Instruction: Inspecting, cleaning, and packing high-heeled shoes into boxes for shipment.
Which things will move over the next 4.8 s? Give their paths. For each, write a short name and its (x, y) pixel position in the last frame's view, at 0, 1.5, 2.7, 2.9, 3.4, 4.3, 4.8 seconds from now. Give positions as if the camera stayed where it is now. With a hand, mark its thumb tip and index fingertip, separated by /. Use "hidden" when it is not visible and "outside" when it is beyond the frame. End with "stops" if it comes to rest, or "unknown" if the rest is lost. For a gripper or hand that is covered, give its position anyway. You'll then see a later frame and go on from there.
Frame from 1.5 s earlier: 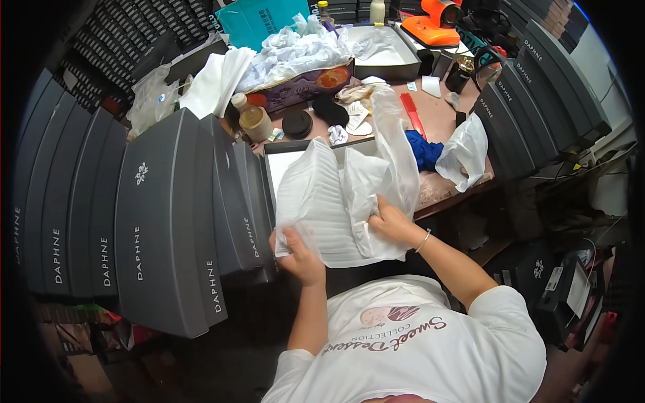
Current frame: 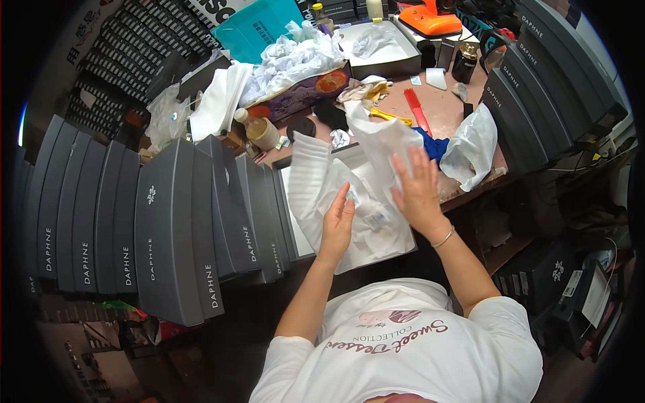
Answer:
dark grey shoe box base: (361, 214) (387, 197) (344, 198) stops
shoe in white dust bag: (371, 212) (371, 212) (312, 175) (315, 185) (334, 208) (365, 188) (355, 191)
white ribbed foam sheet: (314, 191) (407, 204) (386, 229) stops
white tissue paper: (385, 151) (420, 146) (412, 166) stops
left hand: (354, 200)/(347, 183) (361, 203)/(375, 190) (291, 178)/(286, 165) (278, 189)/(291, 174) (294, 191)/(307, 182) (363, 235)/(346, 214) (351, 185)/(344, 162)
right hand: (400, 187)/(402, 153) (419, 176)/(422, 151) (380, 177)/(399, 144) (383, 181)/(387, 165) (364, 232)/(353, 207) (396, 199)/(380, 192) (400, 215)/(374, 218)

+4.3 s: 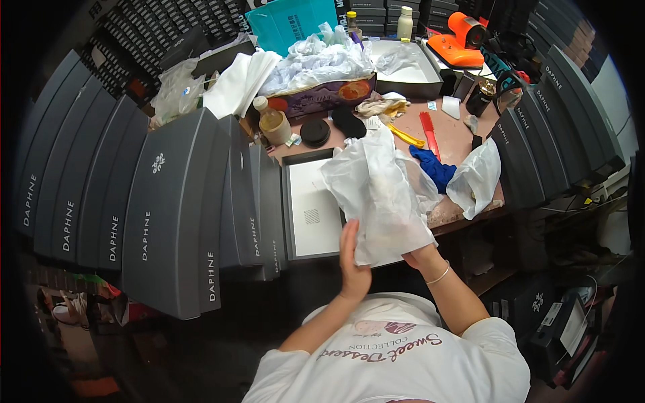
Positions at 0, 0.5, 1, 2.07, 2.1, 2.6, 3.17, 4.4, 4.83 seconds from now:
shoe in white dust bag: (381, 199) (377, 200) (368, 199) (351, 207) (350, 206) (449, 216) (366, 205) hidden hidden
white ribbed foam sheet: (393, 241) (393, 241) (393, 241) (393, 241) (393, 241) (393, 241) (393, 241) (402, 208) (396, 202)
white tissue paper: (423, 186) (423, 186) (423, 186) (423, 186) (423, 186) (423, 186) (423, 186) (440, 196) (441, 180)
left hand: (368, 245)/(355, 222) (367, 194)/(364, 171) (356, 206)/(366, 190) (344, 229)/(342, 217) (338, 226)/(336, 215) (400, 261)/(412, 245) (351, 270)/(356, 274) (384, 235)/(374, 219) (387, 230)/(382, 216)
right hand: (404, 215)/(388, 206) (408, 230)/(382, 229) (413, 227)/(384, 237) unknown

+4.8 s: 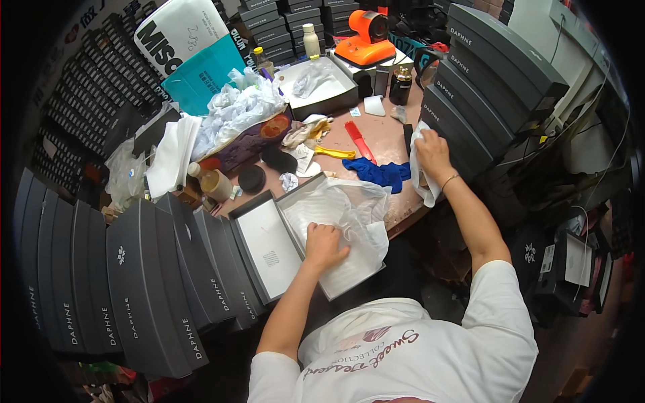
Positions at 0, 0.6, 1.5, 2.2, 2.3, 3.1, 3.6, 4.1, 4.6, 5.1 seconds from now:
dark grey Daphne box lid: (267, 247) (267, 247) (267, 247) (267, 247) (267, 247) (267, 247) (267, 247) (272, 247) (292, 227) (325, 235)
shoe in white dust bag: (423, 166) (338, 194) (314, 279) (321, 223) (322, 224) hidden hidden hidden hidden hidden
white ribbed foam sheet: (333, 224) (332, 217) (332, 217) (332, 217) (332, 217) (315, 228) (329, 234) (330, 231) (330, 231) hidden
white tissue paper: (368, 204) (368, 204) (368, 204) (368, 204) (368, 204) (315, 219) (328, 227) (327, 224) (327, 224) hidden
left hand: (346, 247)/(337, 235) (335, 211)/(361, 200) (295, 297)/(277, 253) (341, 217)/(321, 213) (342, 216)/(321, 210) (340, 281)/(330, 268) (366, 294)/(348, 287) (315, 271)/(305, 263) (255, 290)/(270, 274) (311, 277)/(309, 268)
right hand: (420, 149)/(417, 144) (355, 199)/(351, 191) (374, 284)/(350, 249) (344, 251)/(338, 225) (351, 267)/(342, 251) (326, 257)/(302, 228) (299, 225)/(300, 218) (322, 254)/(306, 235) (348, 213)/(345, 186) (339, 221)/(345, 210)

